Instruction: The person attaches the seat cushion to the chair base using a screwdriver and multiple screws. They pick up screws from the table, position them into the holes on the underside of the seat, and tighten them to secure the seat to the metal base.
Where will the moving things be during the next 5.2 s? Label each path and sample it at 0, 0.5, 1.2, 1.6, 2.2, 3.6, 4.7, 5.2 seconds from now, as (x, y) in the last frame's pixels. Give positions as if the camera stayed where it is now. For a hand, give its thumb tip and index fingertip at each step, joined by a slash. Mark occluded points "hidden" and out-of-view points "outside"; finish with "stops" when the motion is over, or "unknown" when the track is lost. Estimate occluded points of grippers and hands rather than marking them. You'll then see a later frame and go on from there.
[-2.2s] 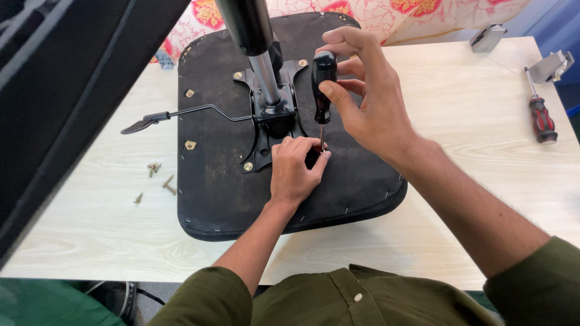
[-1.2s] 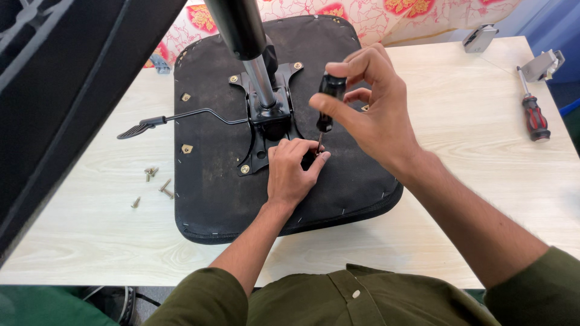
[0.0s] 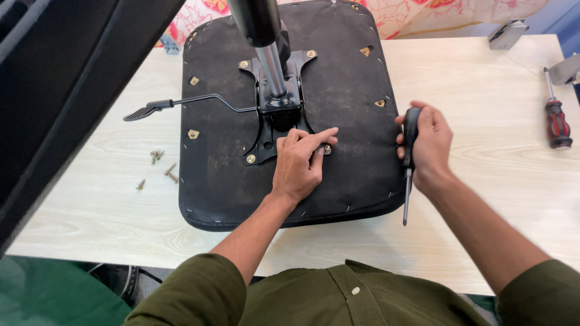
black-handled screwdriver: (409, 158) (402, 166) (393, 171) stops
left hand: (322, 149)/(335, 132) (328, 149)/(331, 144) (332, 148)/(325, 145) (329, 147)/(331, 132) (326, 150)/(332, 137) (323, 151)/(328, 132) stops
right hand: (429, 106)/(412, 105) (375, 121)/(379, 124) (367, 132)/(375, 126) stops

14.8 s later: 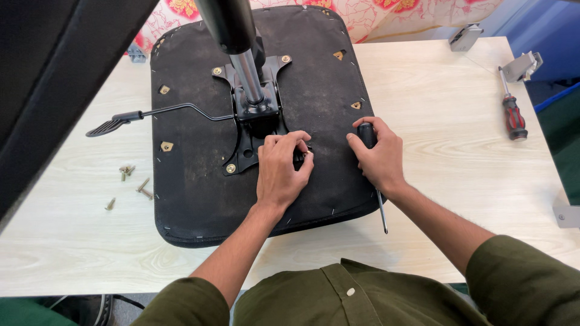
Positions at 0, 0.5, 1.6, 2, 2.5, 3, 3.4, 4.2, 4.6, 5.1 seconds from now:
black-handled screwdriver: (374, 172) (374, 172) (374, 172) (374, 173) (374, 172) (374, 172) (376, 173) (343, 99) (326, 108) (304, 108)
left hand: (310, 155)/(308, 139) (312, 155)/(309, 139) (312, 156)/(309, 141) (309, 155)/(311, 144) (313, 155)/(310, 142) (308, 156)/(316, 145) (313, 155)/(309, 141) (301, 145)/(302, 134) (302, 147)/(304, 136) (299, 157)/(306, 143)
right hand: (350, 135)/(355, 128) (351, 134)/(356, 127) (350, 135)/(356, 127) (350, 135)/(355, 127) (350, 135)/(355, 127) (352, 135)/(357, 127) (357, 131)/(354, 127) (341, 86)/(362, 51) (323, 103)/(338, 65) (304, 100)/(293, 69)

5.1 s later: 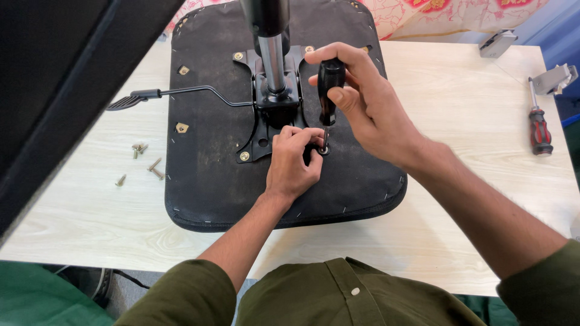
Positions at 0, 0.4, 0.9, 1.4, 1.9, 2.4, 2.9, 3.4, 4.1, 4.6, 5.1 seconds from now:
black-handled screwdriver: (329, 100) (340, 91) (323, 103) (319, 107) (332, 99) (336, 102) (338, 102) (331, 102) (334, 99) (338, 96) (333, 99)
left hand: (314, 151)/(323, 137) (324, 151)/(325, 142) (327, 153)/(326, 145) (327, 153)/(325, 144) (326, 152)/(325, 143) (324, 153)/(326, 143) (325, 152)/(327, 139) (325, 152)/(326, 141) (323, 152)/(325, 142) (322, 155)/(321, 140) (324, 156)/(319, 144)
right hand: (330, 91)/(323, 58) (338, 81)/(347, 44) (319, 104)/(327, 70) (322, 105)/(319, 68) (319, 95)/(340, 64) (318, 100)/(345, 71) (324, 91)/(347, 74) (328, 93)/(336, 74) (321, 94)/(330, 64) (345, 95)/(350, 49) (341, 94)/(340, 69)

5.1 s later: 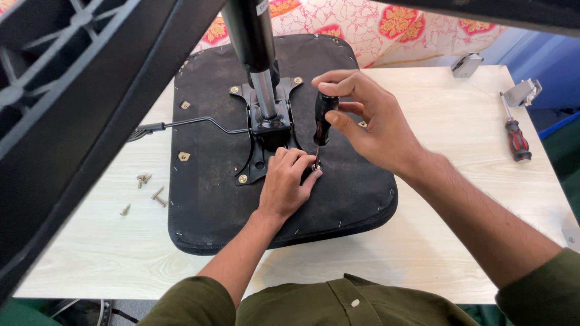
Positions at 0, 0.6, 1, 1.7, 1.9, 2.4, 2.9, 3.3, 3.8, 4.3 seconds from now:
right hand: (330, 118)/(328, 96) (328, 124)/(323, 97) (314, 119)/(316, 97) (322, 108)/(324, 85) (326, 106)/(325, 82) (325, 107)/(327, 79) (324, 117)/(324, 92) (319, 119)/(319, 94) (315, 117)/(315, 97) (307, 117)/(311, 93)

